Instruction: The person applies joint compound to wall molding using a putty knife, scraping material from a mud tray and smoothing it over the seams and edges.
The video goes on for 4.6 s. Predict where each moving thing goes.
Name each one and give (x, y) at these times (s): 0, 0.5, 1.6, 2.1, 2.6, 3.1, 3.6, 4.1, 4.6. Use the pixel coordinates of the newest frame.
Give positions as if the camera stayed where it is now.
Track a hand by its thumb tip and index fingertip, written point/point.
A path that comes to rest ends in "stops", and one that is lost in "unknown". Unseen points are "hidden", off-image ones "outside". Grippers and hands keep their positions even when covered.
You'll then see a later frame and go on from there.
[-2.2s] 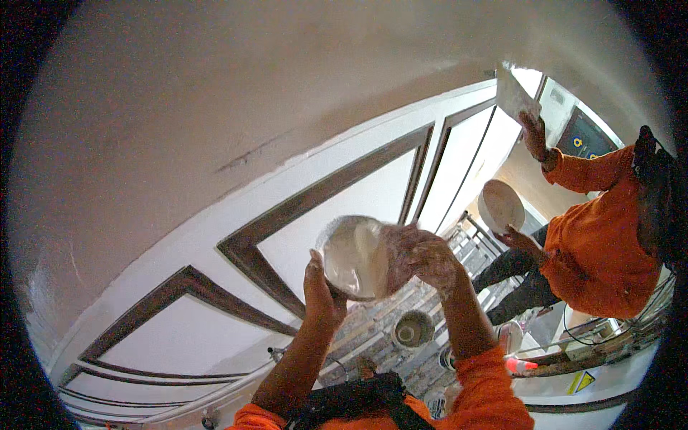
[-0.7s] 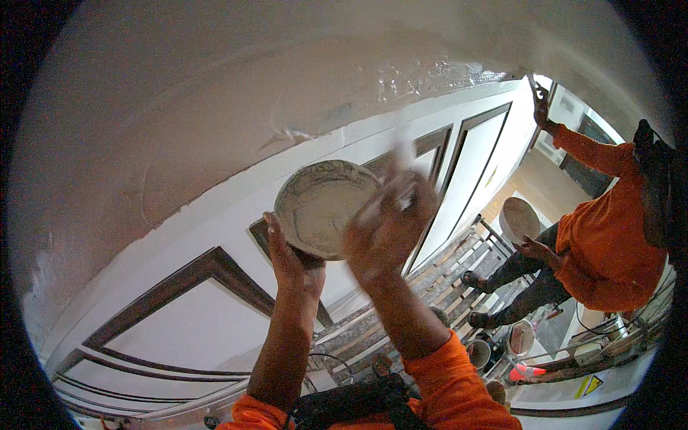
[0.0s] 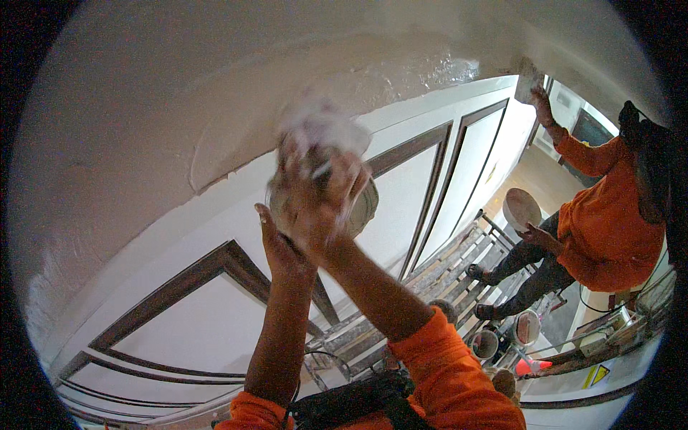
round bowl of joint compound: (360, 210) (367, 201) (261, 227) (247, 252) (350, 210) (336, 194) (355, 179) (397, 156) (411, 157)
wide putty knife: (323, 134) (318, 154) (329, 151) (282, 144) (296, 165) (358, 158) (421, 136) (474, 100) (490, 102)
left hand: (262, 206)/(297, 187) (262, 211)/(296, 189) (210, 247)/(240, 224) (198, 264)/(228, 237) (252, 231)/(282, 205) (277, 212)/(305, 190) (309, 185)/(331, 170) (352, 152)/(370, 145) (375, 155)/(384, 148)
right hand: (296, 183)/(307, 145) (303, 199)/(312, 167) (325, 186)/(332, 171) (256, 205)/(252, 162) (286, 225)/(284, 185) (349, 191)/(369, 151) (410, 156)/(413, 143) (454, 122)/(465, 103) (477, 116)/(483, 100)

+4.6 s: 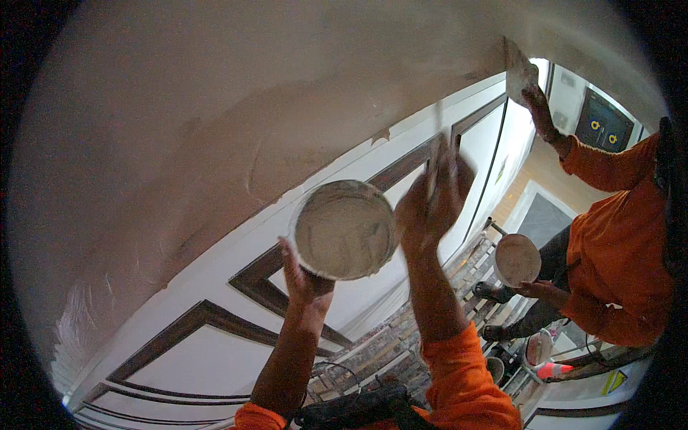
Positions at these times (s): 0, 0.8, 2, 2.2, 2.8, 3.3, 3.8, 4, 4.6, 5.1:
round bowl of joint compound: (343, 230) (340, 212) (344, 215) (378, 201) (344, 212) (324, 227) (314, 244) (285, 266) (257, 272) (261, 267)
wide putty knife: (439, 145) (452, 166) (377, 180) (464, 123) (396, 135) (309, 176) (253, 254) (375, 160) (272, 208) (275, 222)
left hand: (288, 242)/(314, 219) (280, 224)/(306, 205) (306, 213)/(337, 198) (316, 206)/(344, 194) (295, 216)/(326, 198) (261, 236)/(298, 213) (227, 277)/(265, 252) (223, 278)/(257, 257) (208, 283)/(239, 261) (221, 272)/(256, 248)
right hand: (418, 172)/(425, 146) (424, 198)/(445, 169) (378, 202)/(394, 183) (447, 148)/(458, 123) (390, 156)/(392, 140) (309, 230)/(300, 206) (274, 268)/(278, 246) (344, 201)/(365, 152) (266, 245)/(271, 236) (276, 255)/(269, 239)

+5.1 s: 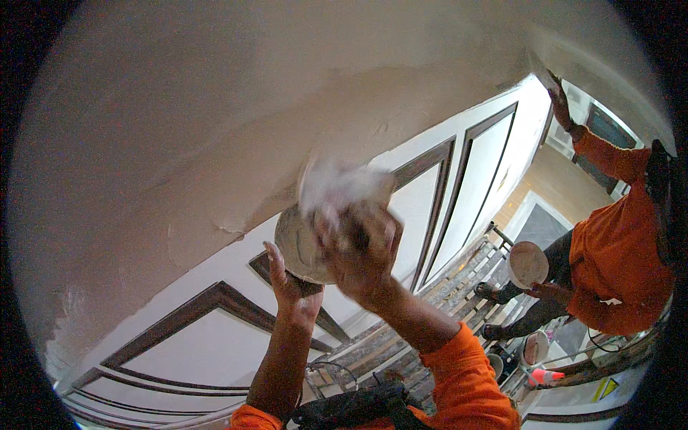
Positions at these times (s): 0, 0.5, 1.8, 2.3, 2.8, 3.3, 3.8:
round bowl of joint compound: (304, 242) (354, 207) (270, 262) (322, 240) (358, 201) (395, 185) (421, 175)
wide putty knife: (344, 189) (363, 221) (344, 200) (489, 151) (412, 170) (446, 146) (507, 110)
left hand: (264, 245)/(298, 224) (293, 234)/(326, 215) (216, 282)/(245, 258) (254, 254)/(287, 233) (326, 214)/(344, 194) (356, 183)/(374, 173) (374, 169)/(394, 165)
right hand: (337, 224)/(341, 204) (381, 249)/(386, 235) (329, 242)/(344, 221) (471, 158)/(487, 149) (407, 197)/(428, 165) (445, 169)/(453, 148) (490, 126)/(500, 105)

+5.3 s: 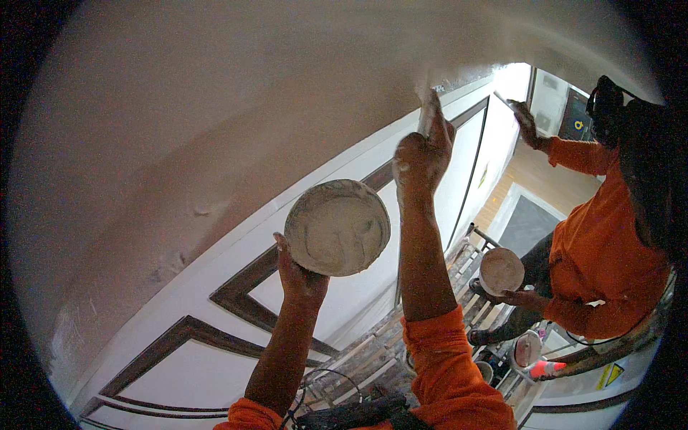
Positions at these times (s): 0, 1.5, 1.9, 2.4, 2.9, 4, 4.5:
round bowl of joint compound: (337, 228) (212, 318) (208, 318) (254, 281) (274, 281) (226, 409) outside
wide putty knife: (428, 113) (325, 197) (160, 277) (441, 93) (167, 272) (253, 412) (275, 370)
left hand: (275, 237)/(306, 220) (165, 332)/(188, 309) (171, 327)/(196, 302) (194, 298)/(224, 274) (191, 302)/(215, 278) (190, 414)/(207, 395) outside/(206, 425)
right hand: (409, 143)/(426, 106) (289, 236)/(322, 185) (179, 327)/(152, 298) (430, 115)/(443, 72) (193, 328)/(148, 288) (269, 426)/(263, 404) (292, 380)/(285, 367)

